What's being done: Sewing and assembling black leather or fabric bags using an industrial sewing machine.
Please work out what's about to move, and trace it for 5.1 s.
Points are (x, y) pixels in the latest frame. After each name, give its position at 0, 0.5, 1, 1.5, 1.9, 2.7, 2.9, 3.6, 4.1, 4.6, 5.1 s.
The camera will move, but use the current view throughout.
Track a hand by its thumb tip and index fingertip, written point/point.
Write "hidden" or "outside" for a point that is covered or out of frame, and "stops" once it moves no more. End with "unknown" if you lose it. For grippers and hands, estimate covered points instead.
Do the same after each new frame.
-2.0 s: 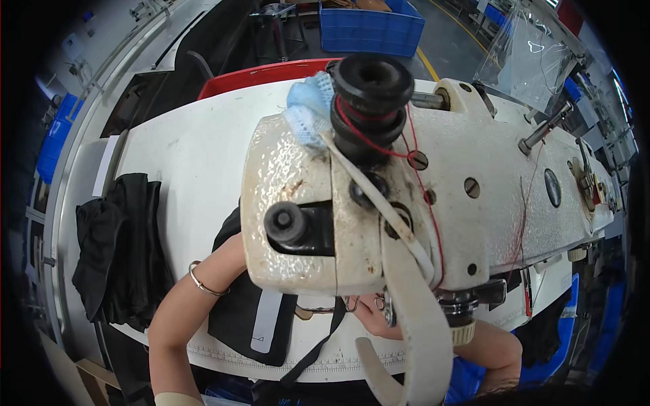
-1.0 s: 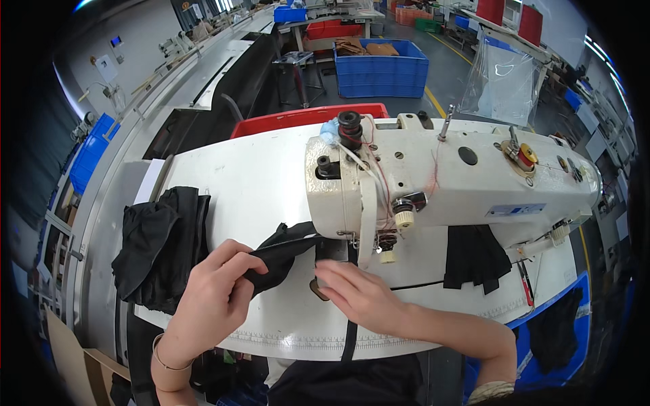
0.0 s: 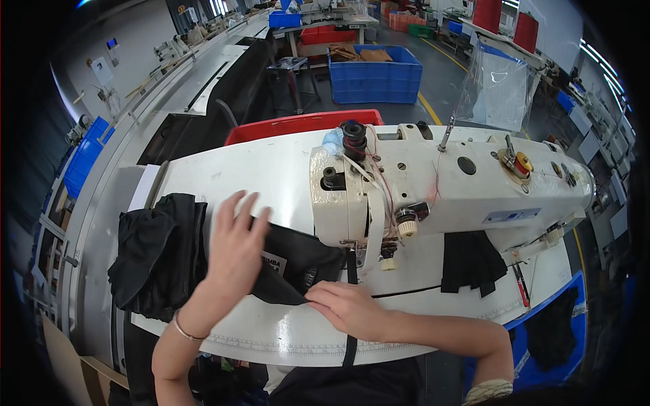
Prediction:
black fabric pouch: (289, 264) (273, 268) (252, 273) (245, 268) (233, 288) (241, 285) (247, 281) (251, 273) (230, 269) (255, 258) (269, 254)
black binding strip: (351, 343) (352, 297) (346, 323) (341, 344) (340, 346) (340, 349) (339, 350) (347, 336) (335, 333) (346, 334) (345, 322)
left hand: (278, 247)/(279, 226) (325, 296)/(333, 278) (326, 293)/(336, 281) (320, 293)/(328, 280) (318, 299)/(327, 288) (330, 295)/(336, 287) (330, 301)/(341, 290) (336, 297)/(346, 282) (333, 281)/(337, 273) (332, 294)/(343, 283) (336, 284)/(347, 270)
right hand: (317, 301)/(312, 292) (358, 366)/(343, 333) (360, 302)/(352, 287) (353, 301)/(355, 294) (366, 318)/(367, 308) (364, 310)/(365, 300) (359, 312)/(355, 300) (356, 308)/(353, 299) (356, 307)/(356, 292) (366, 310)/(362, 297) (385, 288)/(378, 276)

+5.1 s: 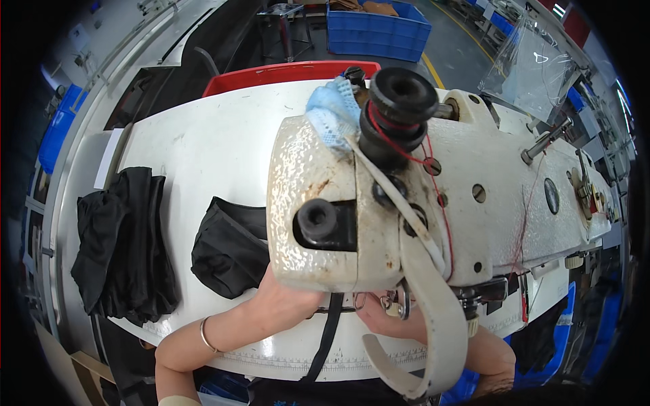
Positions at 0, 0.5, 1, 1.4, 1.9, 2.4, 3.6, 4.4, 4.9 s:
black fabric pouch: (234, 249) (236, 269) (208, 273) (208, 295) (219, 265) (285, 305) (279, 308) (281, 310) hidden
black binding strip: (328, 333) (319, 338) (324, 343) (321, 347) (321, 327) (341, 317) hidden (341, 307) hidden
left hand: (318, 287)/(332, 270) (314, 300)/(323, 278) (301, 301)/(319, 291) (312, 310)/(327, 291) (311, 289)/(317, 280) (307, 383)/(315, 378) (325, 374)/(332, 364) (321, 347)/(332, 333) (309, 290)/(319, 279)
right hand: (378, 293)/(370, 279) (355, 314)/(338, 302) (353, 325)/(350, 317) (357, 311)/(350, 301) (351, 311)/(348, 299) (355, 375)/(345, 363) (360, 378)/(354, 368) (363, 355)/(351, 338) (349, 312)/(350, 305)

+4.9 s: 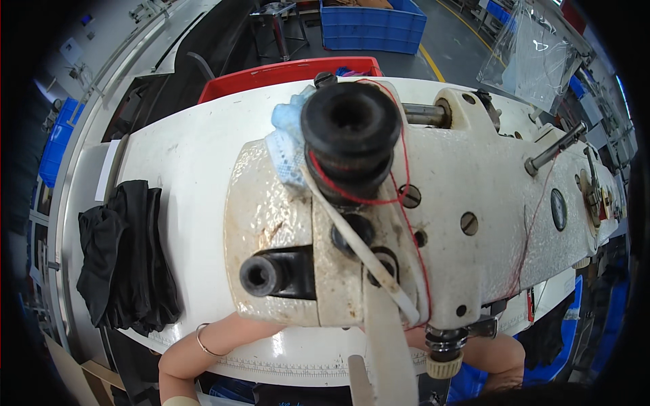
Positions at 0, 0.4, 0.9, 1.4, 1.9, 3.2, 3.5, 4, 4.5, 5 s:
black fabric pouch: hidden hidden hidden hidden hidden (266, 352) (275, 380) (507, 352) (495, 348) hidden
left hand: (309, 296)/(319, 285) (306, 319)/(320, 310) (309, 317)/(327, 307) (306, 325)/(324, 311) (315, 314)/(333, 298) outside outside (323, 348)/(321, 342) (345, 370)/(357, 366) (105, 324)/(91, 313)
right hand: (352, 316)/(354, 309) (373, 306)/(370, 295) (368, 308)/(365, 297) (367, 298)/(366, 293) (361, 311)/(349, 301) (281, 327)/(271, 334) (283, 380)/(275, 347) (503, 377)/(520, 356) (487, 328)/(491, 323) (305, 384)/(284, 372)

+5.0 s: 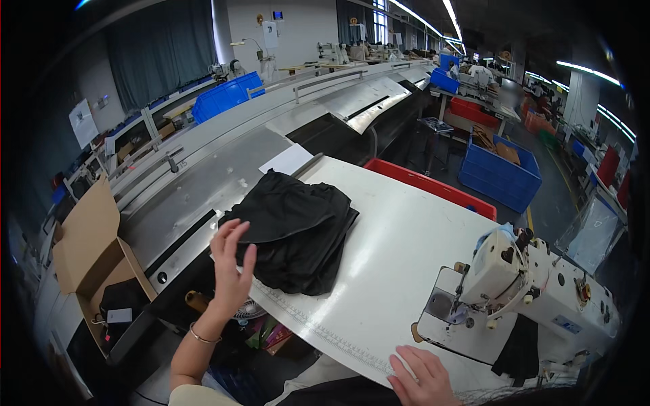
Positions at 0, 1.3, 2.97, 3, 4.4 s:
black fabric pouch with white label: (289, 218) (379, 307) (389, 336) (389, 336) (411, 303)
left hand: (250, 250)/(247, 233) (344, 288)/(346, 284) (446, 278)/(450, 269) (445, 276)/(449, 268) (507, 315)/(511, 305)
right hand: (398, 373)/(397, 354) (343, 352)/(335, 331) (406, 376)/(406, 353) (406, 375)/(406, 352) (536, 303)/(541, 297)

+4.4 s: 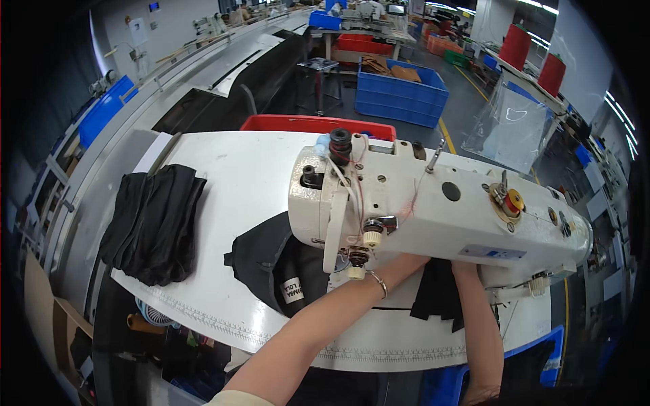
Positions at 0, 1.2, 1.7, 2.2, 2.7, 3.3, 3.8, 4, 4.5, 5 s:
black fabric pouch with white label: (276, 264) (276, 264) (276, 264) (276, 264) (274, 252) (239, 232) (235, 224) (236, 225) (205, 239) (236, 226)
black binding strip: hidden (292, 370) (275, 385) (289, 402) (327, 323) (322, 332) (319, 338) (317, 341) (307, 349) (317, 342)
left hand: (425, 242)/(428, 229) (280, 373)/(285, 363) (148, 308)/(150, 306) (276, 382)/(289, 381) (293, 311)/(302, 290) (309, 299)/(323, 285) (300, 295)/(317, 279) (300, 298)/(317, 282) (286, 307)/(294, 295) (304, 294)/(318, 281)
right hand: (457, 224)/(462, 214) (296, 373)/(298, 366) (481, 386)/(475, 383) outside/(289, 382) (347, 322)/(331, 298) (351, 307)/(348, 298) (330, 330)/(332, 319) (330, 327)/(331, 314) (329, 325)/(329, 310) (323, 328)/(321, 314)

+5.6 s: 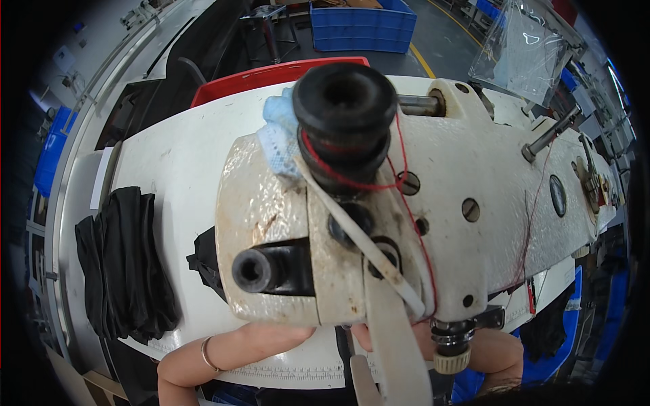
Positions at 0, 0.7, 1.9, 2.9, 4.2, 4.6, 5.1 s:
black fabric pouch with white label: (207, 261) (219, 244) (212, 275) (204, 270) (279, 296) (268, 284) (282, 310)
black binding strip: (344, 350) (344, 344) hidden (341, 349) (344, 318) (341, 319) (342, 336)
left hand: (304, 324)/(313, 305) (315, 292)/(325, 279) (302, 318)/(318, 300) (323, 305)/(329, 297) (267, 364)/(282, 356) (285, 362)/(295, 349) (319, 383)/(330, 372)
right hand: (353, 332)/(349, 313) (345, 315)/(335, 303) (360, 327)/(346, 316) (355, 318)/(346, 304) (348, 391)/(350, 374) (358, 390)/(349, 377) (360, 396)/(351, 381)

